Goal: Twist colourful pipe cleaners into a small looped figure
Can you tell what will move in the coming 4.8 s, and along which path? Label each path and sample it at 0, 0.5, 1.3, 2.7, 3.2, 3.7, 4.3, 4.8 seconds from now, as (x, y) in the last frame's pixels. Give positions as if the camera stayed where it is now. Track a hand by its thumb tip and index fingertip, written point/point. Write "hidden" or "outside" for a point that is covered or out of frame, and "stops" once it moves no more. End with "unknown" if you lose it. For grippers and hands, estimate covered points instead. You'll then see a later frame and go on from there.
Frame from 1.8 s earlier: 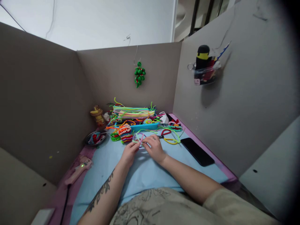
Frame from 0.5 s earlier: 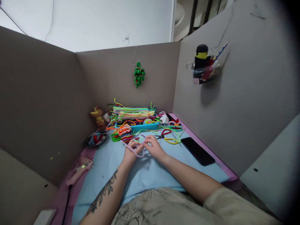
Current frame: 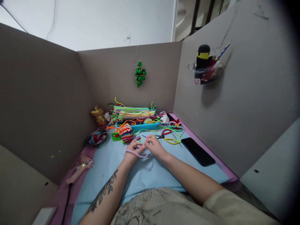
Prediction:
lilac pipe cleaner loop: (140, 147) (139, 147) (140, 143) (143, 141) stops
left hand: (145, 147)/(144, 146) (139, 141)/(140, 144) unknown
right hand: (145, 143)/(145, 146) (144, 150)/(139, 150) (143, 146)/(140, 147) (146, 141)/(147, 144) (145, 141)/(146, 143) (144, 142)/(145, 143) (145, 142)/(145, 143) (143, 145)/(143, 143)

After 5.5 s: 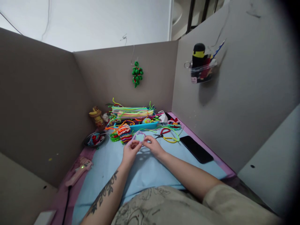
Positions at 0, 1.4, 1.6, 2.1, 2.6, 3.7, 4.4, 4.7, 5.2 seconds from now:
lilac pipe cleaner loop: (140, 139) (142, 142) (142, 142) (143, 143) (144, 143) (145, 143) (142, 143) stops
right hand: (142, 142)/(143, 142) (147, 136)/(149, 138) (148, 134)/(150, 136) (152, 131)/(154, 132) (154, 130)/(156, 130) (155, 131)/(152, 125) (152, 137)/(148, 136) (150, 137)/(148, 137) (152, 134)/(149, 134)

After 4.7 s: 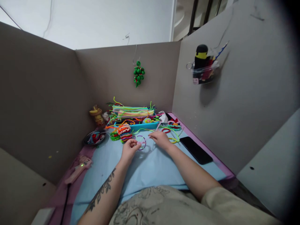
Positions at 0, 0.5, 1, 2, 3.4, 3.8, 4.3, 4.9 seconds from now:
lilac pipe cleaner loop: (142, 142) (142, 142) (140, 142) (144, 142) (134, 137) (135, 139) (138, 137) (140, 140)
left hand: (142, 144)/(137, 143) (142, 144)/(137, 143) (140, 143)/(135, 142) (142, 146)/(141, 145) (132, 138)/(129, 138) (131, 138)/(129, 138) (135, 139)/(133, 138) (139, 141)/(137, 140)
right hand: (150, 137)/(148, 137) (153, 134)/(150, 134) (155, 133)/(153, 133) (150, 135)/(150, 135) (142, 150)/(143, 151) (141, 162)/(141, 163) (146, 141)/(148, 143) (144, 141)/(142, 139)

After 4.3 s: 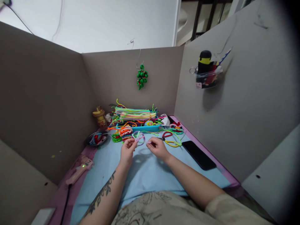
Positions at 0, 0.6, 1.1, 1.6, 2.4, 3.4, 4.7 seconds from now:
left hand: (137, 142)/(134, 141) (141, 144)/(138, 142) (142, 145)/(140, 144) (142, 145)/(140, 144) (143, 145)/(140, 145) (134, 140)/(131, 140) (142, 145)/(140, 143)
right hand: (148, 144)/(150, 146) (145, 143)/(144, 142) (144, 144)/(144, 143) (144, 144)/(144, 144) (145, 145)/(144, 146) (143, 152)/(141, 152) (144, 145)/(144, 144)

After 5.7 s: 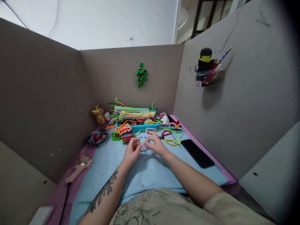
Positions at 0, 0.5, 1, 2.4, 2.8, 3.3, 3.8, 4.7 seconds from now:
left hand: (143, 145)/(140, 141) (142, 145)/(140, 143) (141, 143)/(140, 140) (142, 143)/(142, 146) (142, 144)/(142, 147) (142, 145)/(141, 140) (143, 145)/(142, 141) (144, 146)/(142, 142)
right hand: (145, 143)/(146, 144) (146, 139)/(145, 142) (146, 140)/(146, 140) (144, 143)/(145, 145) (145, 144)/(145, 144) (146, 141)/(146, 144) (144, 142)/(145, 145) (154, 137)/(150, 137)

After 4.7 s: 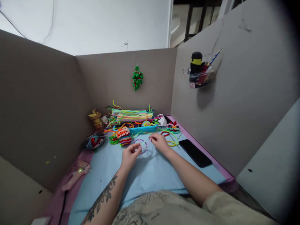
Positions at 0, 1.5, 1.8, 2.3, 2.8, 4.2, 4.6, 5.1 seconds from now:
lilac pipe cleaner loop: (142, 146) (140, 144) (138, 143) (139, 144) (141, 144) (139, 143) stops
left hand: (142, 148)/(140, 145) (138, 147)/(137, 143) (136, 146)/(134, 141) (137, 145)/(135, 141) (140, 148)/(138, 143) (139, 146)/(134, 142) (135, 143)/(130, 141) (133, 142)/(130, 142)
right hand: (152, 139)/(148, 139) (143, 151)/(142, 144) (141, 149)/(142, 145) (143, 157)/(142, 156) (143, 145)/(144, 146) (143, 144)/(141, 145) (143, 147)/(142, 141) (144, 146)/(143, 146)

